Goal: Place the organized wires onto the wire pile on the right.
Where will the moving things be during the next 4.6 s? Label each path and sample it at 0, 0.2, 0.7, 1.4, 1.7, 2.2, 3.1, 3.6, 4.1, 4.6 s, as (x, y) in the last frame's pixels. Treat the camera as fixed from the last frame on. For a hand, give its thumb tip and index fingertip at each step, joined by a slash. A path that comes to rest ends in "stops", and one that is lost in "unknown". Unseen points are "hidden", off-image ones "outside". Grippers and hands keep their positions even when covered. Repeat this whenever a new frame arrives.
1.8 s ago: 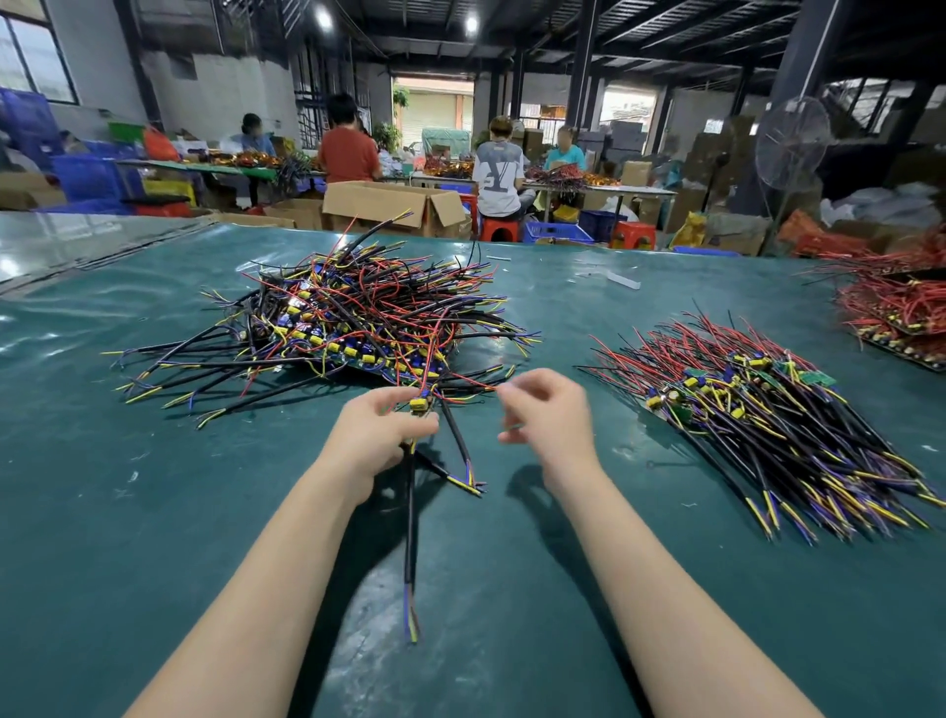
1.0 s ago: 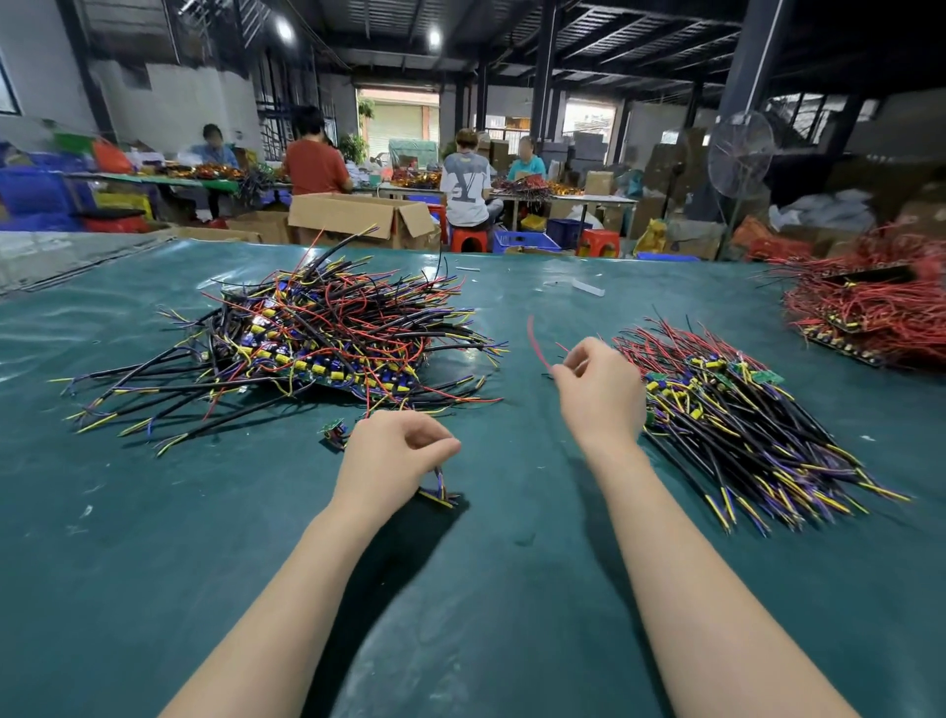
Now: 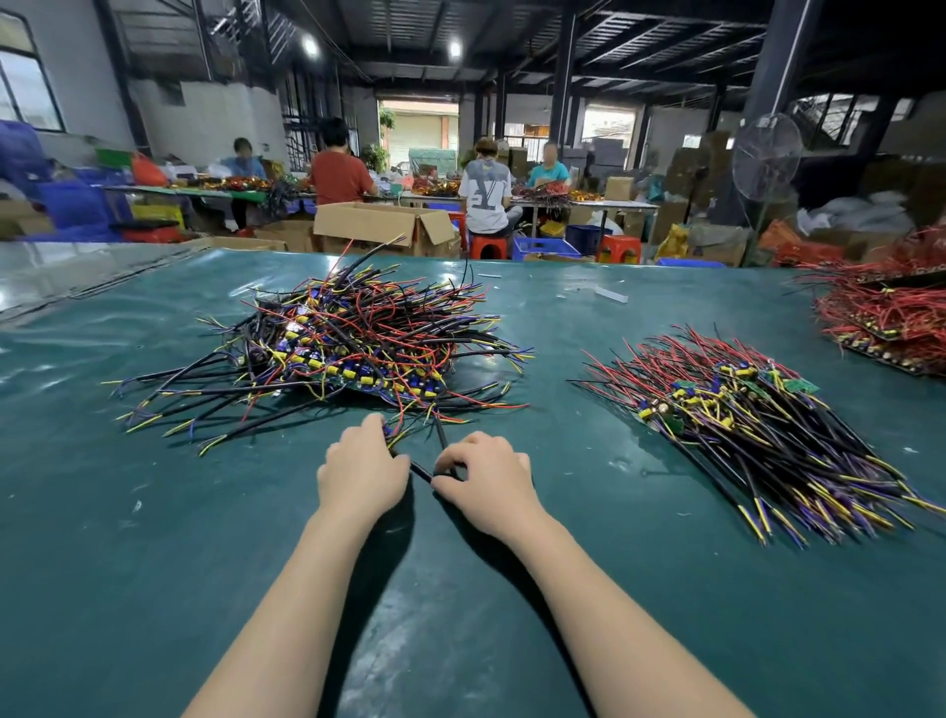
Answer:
small circuit board with black cable and red wire: (402, 456) (395, 444) (414, 461) (447, 423) (441, 416) (453, 425) (466, 439) (474, 432) (456, 441) (453, 462)
left hand: (398, 451)/(379, 421) (414, 450)/(389, 425) (414, 435)/(419, 441) (439, 405)/(437, 410) (437, 395)/(436, 404) (459, 419)/(455, 436) (470, 445)/(468, 449) (469, 433)/(471, 434) (456, 422)/(468, 432) (461, 445)/(469, 452)
right hand: (431, 469)/(429, 465) (439, 464)/(437, 464) (454, 458)/(444, 464) (450, 423)/(449, 421) (446, 418)/(454, 414) (457, 411)/(467, 411) (458, 427)/(457, 426) (473, 409)/(474, 417) (461, 412)/(464, 426) (454, 433)/(449, 434)

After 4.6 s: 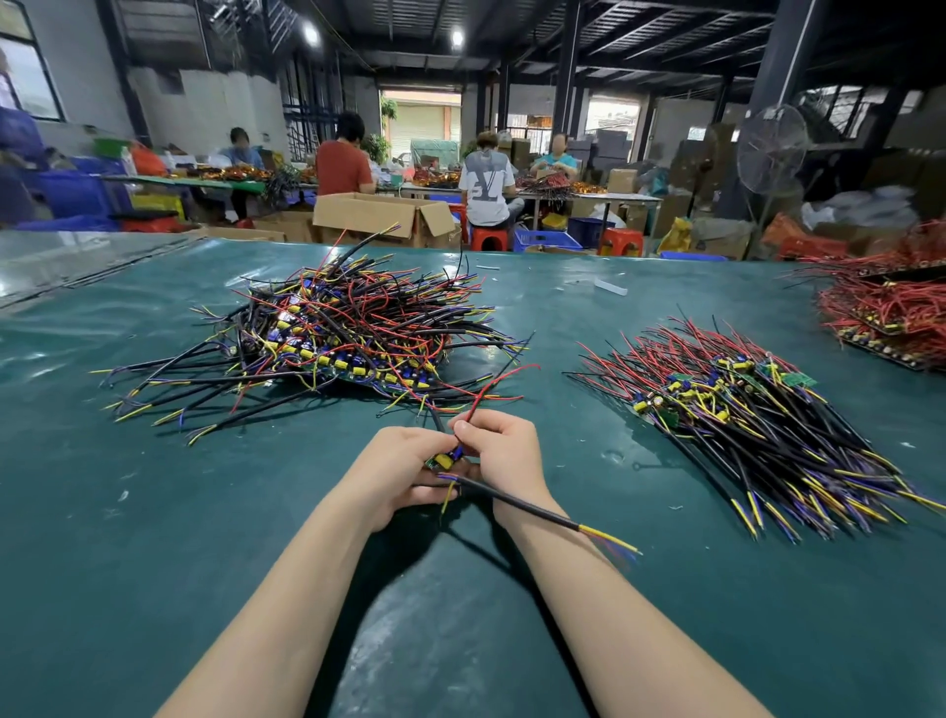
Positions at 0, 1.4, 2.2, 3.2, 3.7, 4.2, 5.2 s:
small circuit board with black cable and red wire: (448, 457) (451, 466) (459, 472) (453, 462) (464, 472) (432, 437) (427, 408)
left hand: (459, 440)/(466, 448) (459, 452)/(488, 456) (475, 456)/(481, 467) (471, 445)/(468, 451) (480, 457)/(480, 466) (445, 417)/(449, 419) (428, 387)/(429, 386)
right hand: (451, 427)/(446, 429) (515, 382)/(521, 387) (567, 379)/(561, 393) (498, 396)/(509, 393) (529, 391)/(543, 388) (437, 416)/(437, 415) (456, 402)/(456, 440)

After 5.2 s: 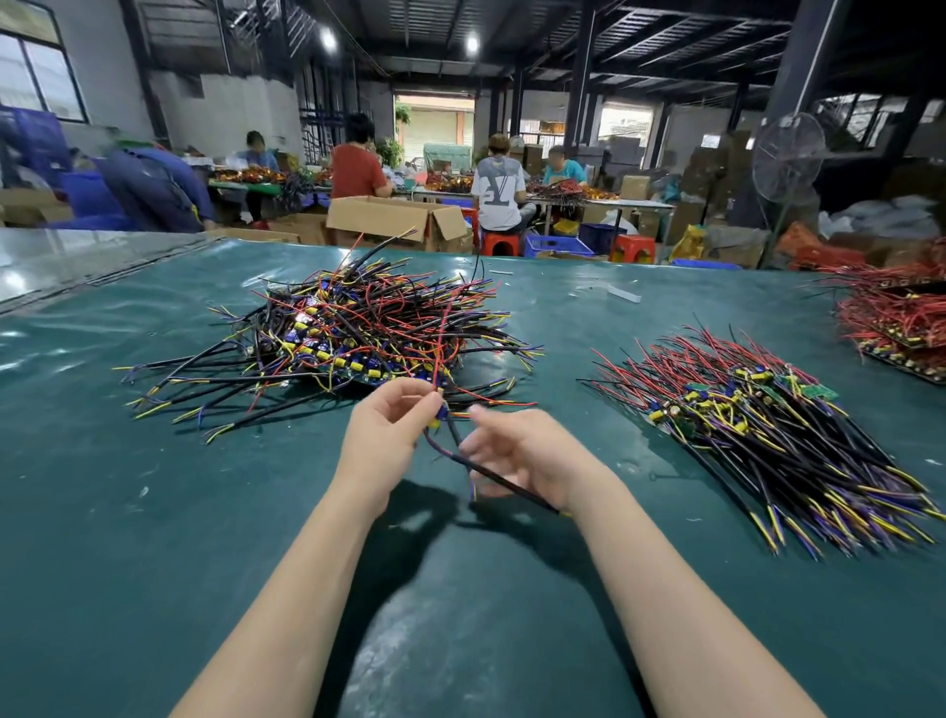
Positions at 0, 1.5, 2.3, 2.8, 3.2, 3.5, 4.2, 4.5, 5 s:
small circuit board with black cable and red wire: (439, 413) (406, 410) (387, 402) (350, 400) (326, 403) (300, 402) (310, 403) (359, 390) (466, 441)
left hand: (440, 392)/(442, 392) (406, 381)/(404, 391) (406, 394)/(353, 378) (363, 392)/(337, 387) (342, 393)/(313, 393) (316, 392)/(282, 394) (334, 396)/(301, 394) (387, 393)/(374, 394) (462, 463)/(461, 447)
right hand: (467, 407)/(467, 446) (427, 440)/(422, 441) (416, 465)/(408, 476) (411, 464)/(405, 488) (401, 472)/(417, 508) (417, 490)/(411, 505) (386, 532)/(393, 556) (402, 476)/(412, 522) (470, 422)/(477, 417)

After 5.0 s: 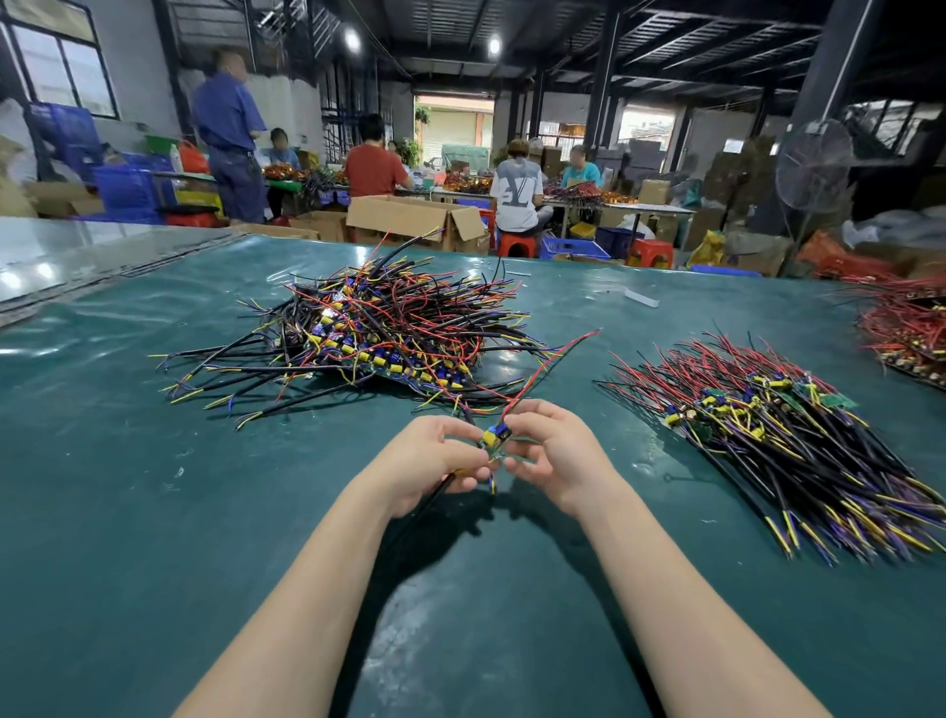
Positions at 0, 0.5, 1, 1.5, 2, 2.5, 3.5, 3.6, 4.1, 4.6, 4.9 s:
small circuit board with black cable and red wire: (495, 435) (522, 423) (516, 419) (511, 429) (508, 427) (512, 429) (426, 365) (415, 369) (382, 384) (352, 374) (346, 378)
left hand: (490, 457)/(489, 441) (500, 435)/(505, 435) (503, 418)/(501, 448) (501, 440)/(498, 447) (499, 443)/(496, 452) (503, 431)/(508, 451) (445, 390)/(451, 375) (437, 393)/(442, 381) (407, 377)/(413, 382) (369, 366)/(371, 373) (359, 364)/(367, 367)
right hand: (499, 418)/(507, 413) (524, 408)/(528, 413) (525, 407)/(524, 407) (570, 408)/(573, 411) (611, 392)/(588, 402) (510, 406)/(503, 415) (435, 443)/(441, 472) (444, 449)/(446, 468) (463, 421)/(462, 444) (464, 435)/(447, 447) (485, 404)/(505, 446)

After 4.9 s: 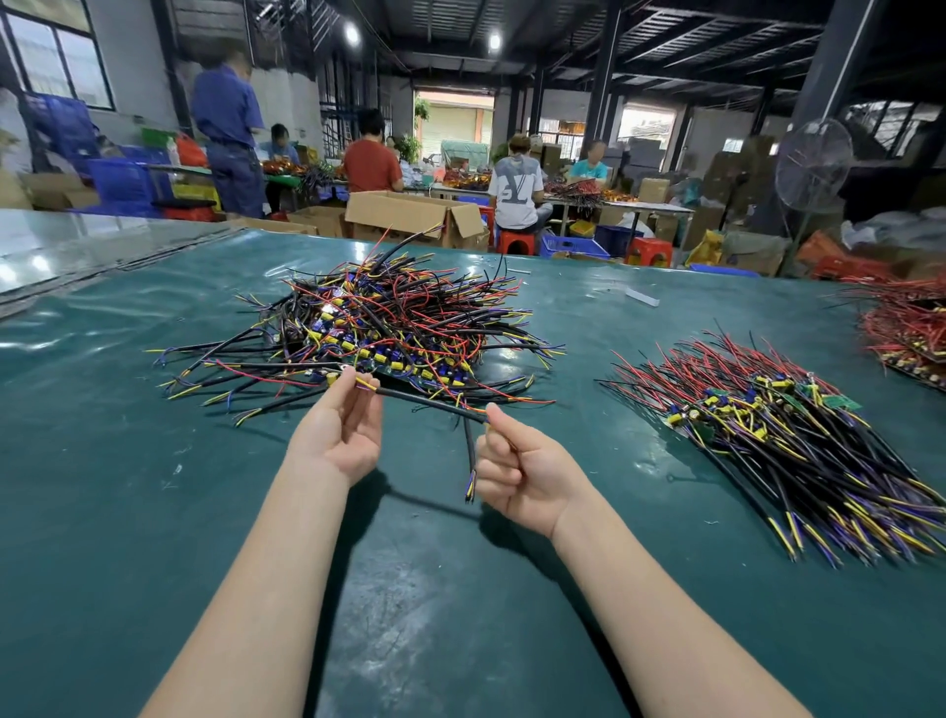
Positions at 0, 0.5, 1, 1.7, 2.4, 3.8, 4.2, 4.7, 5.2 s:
small circuit board with black cable and red wire: (341, 378) (345, 379) (298, 378) (300, 390) (396, 365) (495, 460) (490, 398) (724, 280) (722, 403)
left hand: (355, 363)/(363, 366) (364, 373)/(366, 383) (326, 373)/(319, 391) (328, 382)/(325, 395) (407, 379)/(410, 388) (487, 478)/(481, 495) (486, 419)/(504, 441) (559, 441)/(563, 407) (566, 464)/(567, 437)
right hand: (483, 404)/(503, 446) (426, 485)/(423, 511) (449, 437)/(451, 430) (442, 447)/(455, 468) (482, 404)/(474, 442) (631, 417)/(638, 420) (476, 395)/(492, 397) (711, 286)/(713, 278) (716, 397)/(722, 396)

